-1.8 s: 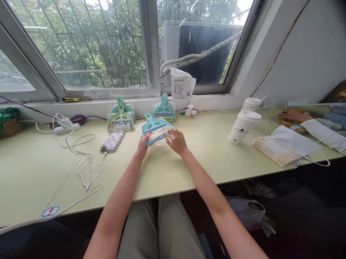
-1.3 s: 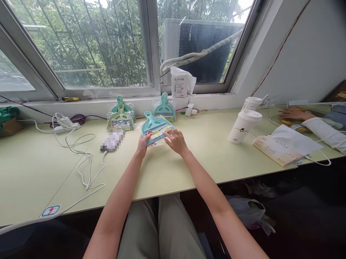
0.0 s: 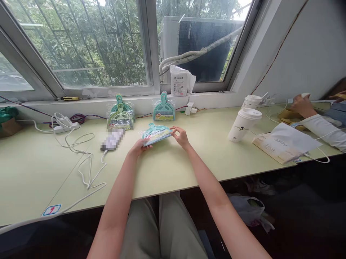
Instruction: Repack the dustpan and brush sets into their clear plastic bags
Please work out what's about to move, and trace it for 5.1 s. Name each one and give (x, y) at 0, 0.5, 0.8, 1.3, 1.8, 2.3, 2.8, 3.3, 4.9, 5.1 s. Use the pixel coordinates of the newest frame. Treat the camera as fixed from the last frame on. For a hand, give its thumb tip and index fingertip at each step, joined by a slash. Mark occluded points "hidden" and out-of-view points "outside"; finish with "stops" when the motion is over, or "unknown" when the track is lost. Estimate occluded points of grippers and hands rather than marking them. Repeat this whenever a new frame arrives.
teal dustpan and brush set in clear bag: (157, 135) (159, 133) (162, 128) (164, 118) (162, 109) stops
light green dustpan: (120, 119) (120, 119) (120, 119) (120, 119) (120, 119) (120, 119) (120, 119) (120, 119) hidden (136, 114)
light green brush with gray bristles: (120, 120) (120, 120) (120, 120) (120, 120) (120, 120) (120, 120) (120, 120) (120, 120) hidden (136, 112)
colorful paper label card: (119, 124) (119, 124) (119, 124) (119, 124) (119, 124) (119, 124) (119, 124) (119, 124) hidden (140, 117)
clear plastic bag: (120, 118) (120, 118) (120, 118) (120, 118) (120, 118) (120, 118) (120, 118) (120, 118) hidden (136, 113)
left hand: (151, 138)/(152, 137) (155, 142)/(155, 137) (154, 135)/(154, 131) (154, 128)/(154, 128) (155, 118)/(152, 116) (155, 118)/(151, 116) (148, 125)/(148, 121) (153, 141)/(156, 138) unknown
right hand: (171, 132)/(171, 135) (172, 133)/(173, 129) (173, 134)/(173, 130) (175, 128)/(176, 126) (173, 117)/(177, 112) (172, 117)/(176, 113) (176, 122)/(172, 114) (173, 138)/(165, 135) (169, 133)/(166, 129) (166, 131)/(163, 124)

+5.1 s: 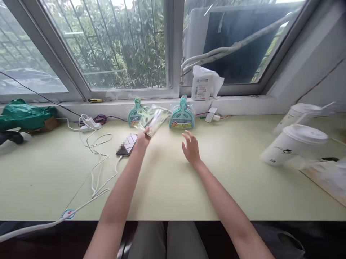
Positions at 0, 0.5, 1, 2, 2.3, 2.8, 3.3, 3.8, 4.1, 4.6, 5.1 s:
light green dustpan: (153, 119) (167, 136) (171, 133) (183, 135) (182, 137) (169, 141) (175, 142) (170, 139) (159, 142) (164, 147) (164, 147)
light green brush with gray bristles: (153, 119) (168, 137) (171, 135) (185, 137) (184, 138) (170, 144) (175, 145) (186, 150) (199, 153) stops
colorful paper label card: (157, 124) (173, 145) (175, 143) (188, 140) (186, 141) (193, 143) (231, 147) stops
clear plastic bag: (153, 119) (166, 137) (170, 136) (122, 136) (123, 143) stops
left hand: (149, 126)/(148, 123) (165, 147)/(159, 141) (169, 146)/(162, 136) (118, 144)/(116, 140) (138, 140)/(126, 135) (159, 140)/(162, 142) (170, 144)/(170, 143) (158, 139)/(161, 140) (147, 141)/(148, 145) stops
right hand: (184, 143)/(182, 134) (177, 148)/(175, 146) (181, 142)/(184, 141) (189, 141)/(193, 139) (187, 142)/(191, 139) (195, 143)/(195, 142) (183, 141)/(181, 138) (192, 138)/(187, 141) (196, 141)/(196, 142) (195, 146)/(199, 145) (200, 144)/(201, 144)

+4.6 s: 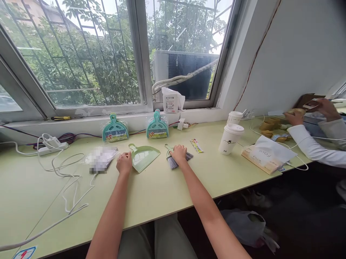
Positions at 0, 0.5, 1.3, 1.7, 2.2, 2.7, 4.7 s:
light green dustpan: (144, 157) (144, 157) (144, 157) (151, 156) (169, 161) (169, 160) (137, 150)
light green brush with gray bristles: (176, 157) (176, 157) (178, 157) (176, 155) (171, 161) (170, 160) (139, 151)
colorful paper label card: (197, 146) (197, 146) (197, 146) (197, 146) (197, 146) (197, 146) (158, 154)
left hand: (129, 152)/(129, 155) (127, 153)/(127, 154) (128, 153)/(126, 153) (140, 157)/(139, 158) (153, 159)/(155, 155) (151, 161)/(157, 159) (137, 153)/(136, 148)
right hand: (171, 151)/(175, 150) (175, 148)/(176, 148) (172, 151)/(175, 150) (171, 150)/(172, 149) (163, 157)/(163, 156) (160, 159)/(161, 157) (158, 155)/(159, 155)

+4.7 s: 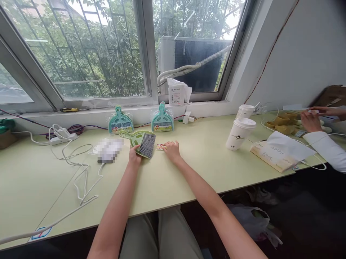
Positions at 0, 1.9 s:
light green dustpan: (142, 142) (150, 140)
light green brush with gray bristles: (143, 143) (151, 140)
colorful paper label card: (162, 147) (155, 142)
left hand: (141, 145)/(140, 140) (151, 146)/(146, 139)
right hand: (163, 147)/(163, 148) (157, 143)/(163, 135)

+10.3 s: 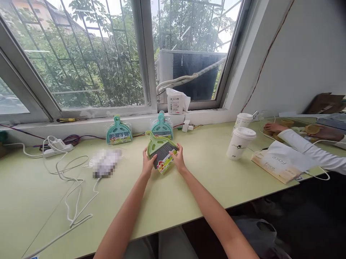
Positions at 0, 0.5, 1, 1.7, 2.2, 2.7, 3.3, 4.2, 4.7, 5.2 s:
light green dustpan: (161, 151) (147, 152) (162, 156) (163, 157) (163, 156) (159, 152) (161, 153) (164, 163) (161, 160) (161, 157)
light green brush with gray bristles: (162, 151) (149, 153) (163, 157) (163, 157) (163, 157) (159, 152) (162, 153) (164, 163) (162, 160) (162, 156)
colorful paper label card: (167, 161) (169, 179) (166, 161) (167, 162) (166, 162) (164, 156) (166, 155) (170, 162) (166, 160) (165, 158)
clear plastic bag: (105, 160) (105, 160) (105, 160) (105, 160) (105, 160) (105, 160) (123, 154) (137, 154) (132, 149) (136, 150)
left hand: (157, 154)/(149, 147) (146, 155)/(142, 153) (160, 159)/(156, 155) (162, 160)/(158, 154) (162, 162)/(157, 155) (158, 159)/(153, 152) (145, 161)/(145, 159) (137, 164)/(138, 164) (139, 157)/(141, 156) (146, 157)/(148, 157)
right hand: (171, 151)/(177, 143) (170, 168)/(167, 160) (172, 153)/(173, 152) (172, 153)/(171, 152) (172, 152)/(172, 150) (164, 156)/(165, 155) (167, 156)/(167, 155) (173, 161)/(171, 159) (168, 160)/(168, 157) (166, 158)/(167, 156)

